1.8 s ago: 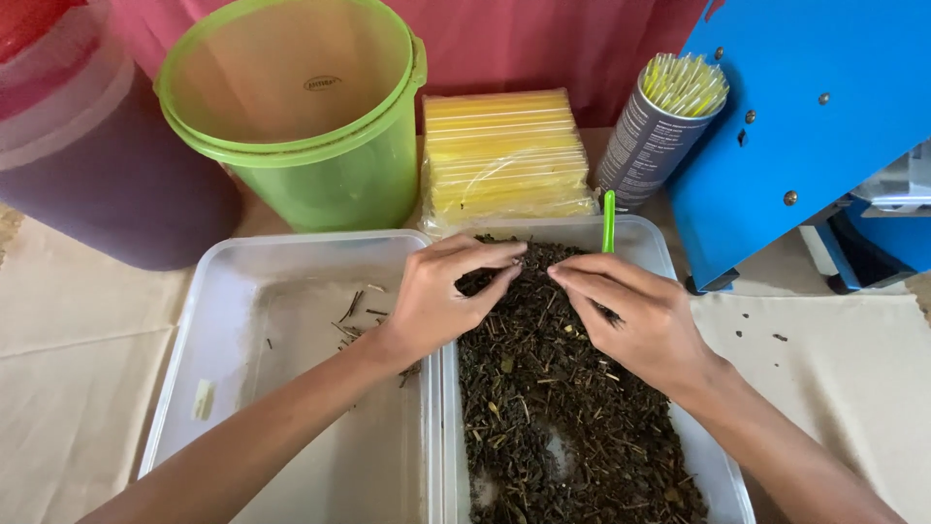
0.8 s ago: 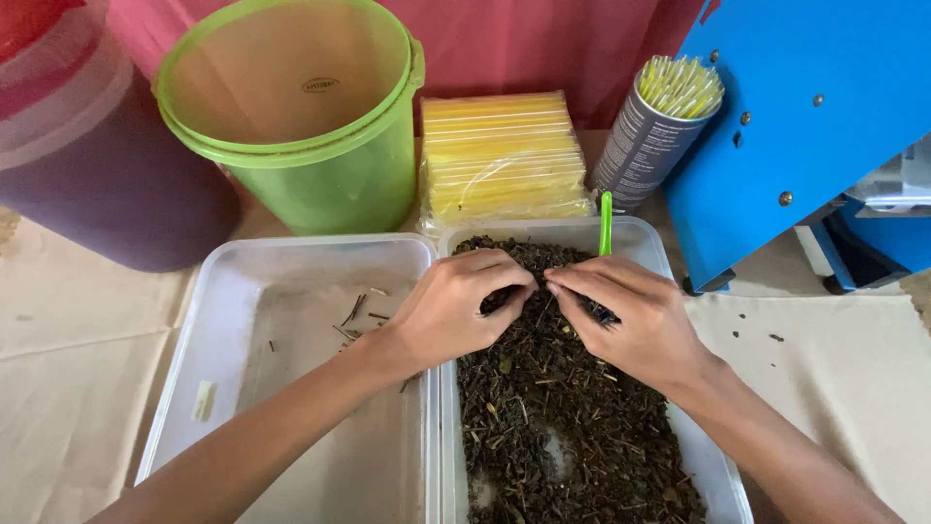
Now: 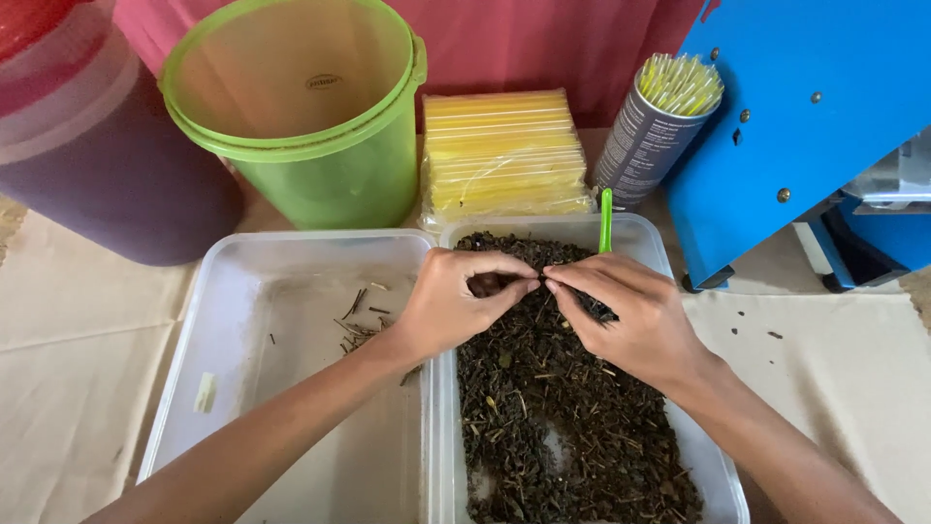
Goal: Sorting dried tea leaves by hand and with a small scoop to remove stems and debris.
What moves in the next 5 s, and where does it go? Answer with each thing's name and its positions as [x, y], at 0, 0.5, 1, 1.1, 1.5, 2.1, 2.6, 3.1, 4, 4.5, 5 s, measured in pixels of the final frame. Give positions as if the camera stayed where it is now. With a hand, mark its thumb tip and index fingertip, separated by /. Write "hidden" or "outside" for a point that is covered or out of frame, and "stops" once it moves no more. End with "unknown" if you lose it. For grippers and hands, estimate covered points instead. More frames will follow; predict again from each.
right hand: [557, 278]/[543, 275] [554, 287]/[542, 285] [540, 304]/[538, 280] [538, 308]/[538, 286] [534, 313]/[541, 290] [548, 292]/[542, 291] stops

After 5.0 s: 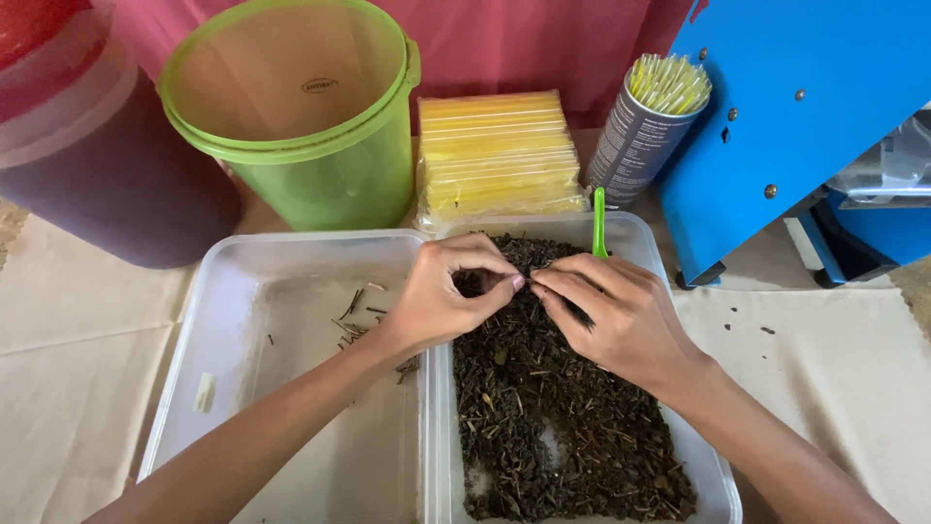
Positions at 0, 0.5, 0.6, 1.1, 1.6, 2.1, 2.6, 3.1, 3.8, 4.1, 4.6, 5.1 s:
pinch of thin brown tea stems: [527, 278] [529, 278] [528, 279] [529, 280] [531, 280] [532, 279] [533, 278] [523, 261] [527, 257] [522, 260] [520, 266] [531, 280]
left hand: [518, 281]/[526, 278] [520, 284]/[523, 281] [519, 287]/[524, 283] [523, 288]/[525, 279] [522, 286]/[525, 279] [524, 286]/[527, 277] [524, 282]/[530, 271] [514, 263]/[520, 258] [512, 262]/[519, 258] [513, 265]/[520, 261] [514, 270]/[518, 266] [523, 285]/[525, 280]
right hand: [543, 284]/[534, 283] [550, 280]/[537, 283] [552, 281]/[537, 282] [554, 282]/[538, 280] [554, 280]/[540, 281] [550, 279]/[541, 279] [545, 279]/[538, 274] [543, 295]/[543, 286] [564, 272]/[541, 260] [559, 271]/[539, 258] [562, 269]/[541, 260] [545, 289]/[534, 287]

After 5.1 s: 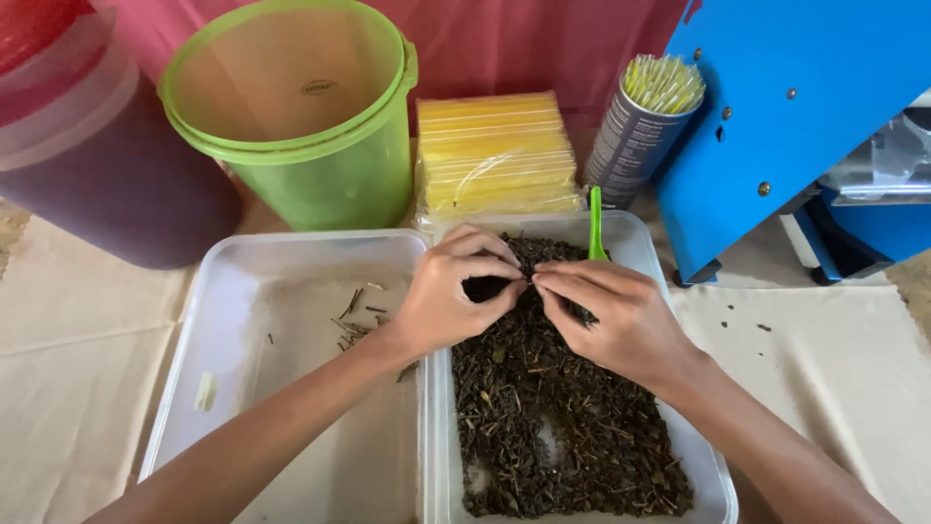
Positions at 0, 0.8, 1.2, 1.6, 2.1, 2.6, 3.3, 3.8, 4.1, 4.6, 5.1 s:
small green plastic scoop: [595, 247] [595, 247] [595, 247] [595, 247] [595, 247] [595, 247] [598, 252] [605, 330] [586, 346] [595, 340] [587, 252]
pinch of thin brown tea stems: [528, 278] [530, 279] [531, 274] [488, 292] [461, 298] hidden hidden hidden hidden hidden hidden
left hand: [521, 283]/[523, 278] [525, 284]/[527, 279] [525, 277]/[529, 270] [485, 302]/[486, 299] [453, 304]/[456, 307] [542, 318]/[548, 297] [561, 307]/[564, 303] [534, 316]/[545, 310] [551, 325]/[535, 313] [571, 321]/[559, 319] [524, 299]/[533, 288]
right hand: [542, 287]/[531, 285] [545, 292]/[536, 287] [546, 285]/[533, 280] [501, 303]/[490, 293] [482, 305]/[467, 294] [581, 243]/[616, 251] [599, 222]/[601, 218] [582, 301]/[603, 311] [575, 309]/[587, 317] [603, 310]/[585, 310] [599, 235]/[600, 231]

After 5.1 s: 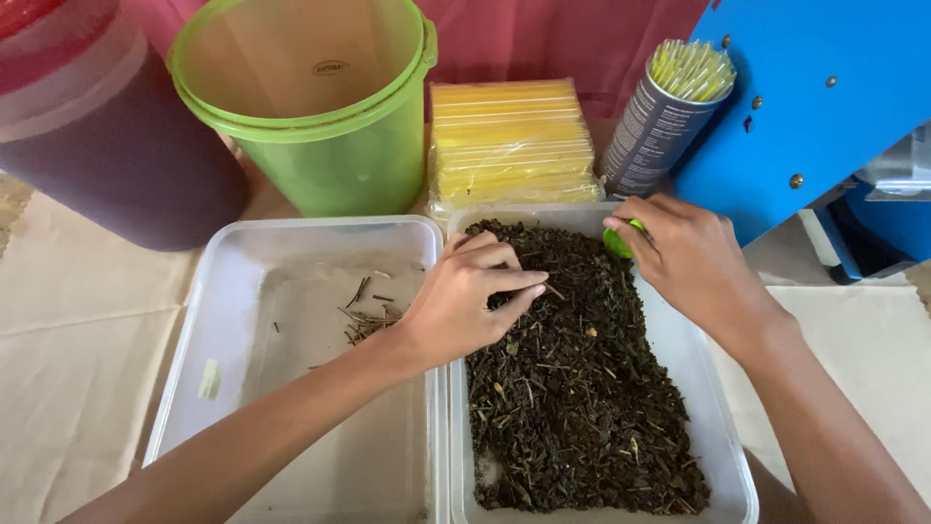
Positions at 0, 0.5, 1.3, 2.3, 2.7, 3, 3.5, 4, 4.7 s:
small green plastic scoop: [624, 236] [637, 258] [604, 244] [613, 253] [605, 268] [601, 273] [608, 279] [608, 269] [610, 269]
small bunch of brown tea stems: [550, 287] [548, 276] [505, 257] [510, 259] [516, 263] [516, 262] [528, 263] [522, 256] [525, 273]
left hand: [539, 288]/[548, 277] [535, 281]/[545, 273] [497, 248]/[495, 265] [506, 254]/[502, 278] [512, 254]/[504, 282] [513, 256]/[507, 279] [524, 263]/[532, 262] [518, 262]/[520, 260] [529, 271]/[526, 281]
right hand: [616, 226]/[617, 222] [613, 245]/[615, 262] [606, 239]/[598, 220] [610, 234]/[614, 259] [593, 258]/[585, 276] [591, 255]/[593, 270] [583, 275]/[583, 290] [584, 257]/[591, 282] [580, 249]/[595, 284]

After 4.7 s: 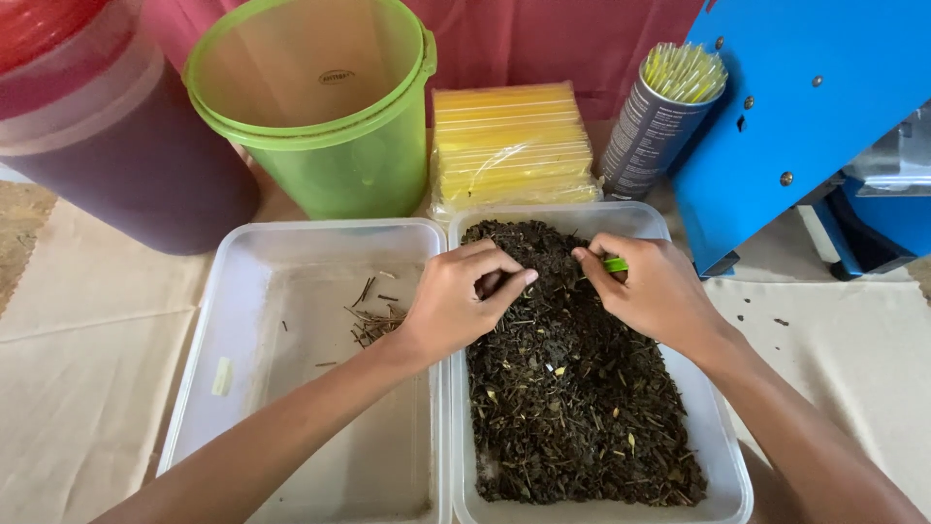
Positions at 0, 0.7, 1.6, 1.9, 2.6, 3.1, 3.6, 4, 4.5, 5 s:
small green plastic scoop: [595, 265] [596, 264] [596, 264] [595, 266] [595, 266] [594, 268] [594, 267] [593, 270] [584, 264] [558, 247]
small bunch of brown tea stems: [524, 272] [515, 279] [520, 260] [526, 264] [520, 271] [512, 268] [525, 276] [525, 273] [506, 255] [498, 264]
left hand: [527, 270]/[524, 280] [514, 278]/[524, 268] [513, 259]/[526, 257] [518, 266]/[526, 262] [513, 272]/[521, 273] [509, 271]/[531, 258] [518, 283]/[529, 280] [519, 275]/[526, 273] [496, 255]/[503, 251] [485, 258]/[498, 258]
right hand: [578, 249]/[593, 282] [578, 247]/[596, 282] [579, 247]/[593, 280] [575, 249]/[594, 283] [573, 251]/[592, 282] [573, 254]/[593, 284] [575, 254]/[593, 285] [573, 254]/[592, 287] [582, 250]/[588, 265] [583, 247]/[572, 245]

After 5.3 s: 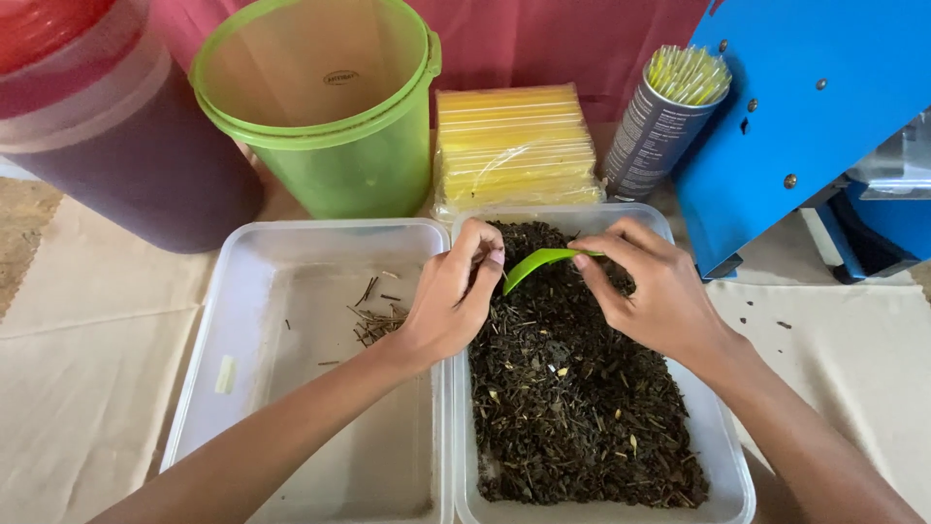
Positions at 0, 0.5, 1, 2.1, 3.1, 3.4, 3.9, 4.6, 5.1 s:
small green plastic scoop: [556, 255] [556, 282] [572, 306] [570, 360] [578, 324] [597, 265] [637, 292] [647, 274] [647, 274]
small bunch of brown tea stems: [502, 265] [506, 268] [518, 268] stops
left hand: [491, 261]/[500, 260] [500, 261]/[504, 260] [508, 269]/[511, 270] [513, 274]/[518, 274] [515, 282]/[521, 280] [518, 282]/[524, 281] [515, 279]/[520, 279] stops
right hand: [581, 252]/[568, 249] [566, 287]/[545, 285] [572, 308]/[584, 306] [576, 373]/[574, 360] [582, 335]/[577, 316] [609, 264]/[622, 264] [637, 287]/[693, 311] [572, 345]/[548, 323] [563, 302]/[550, 275]

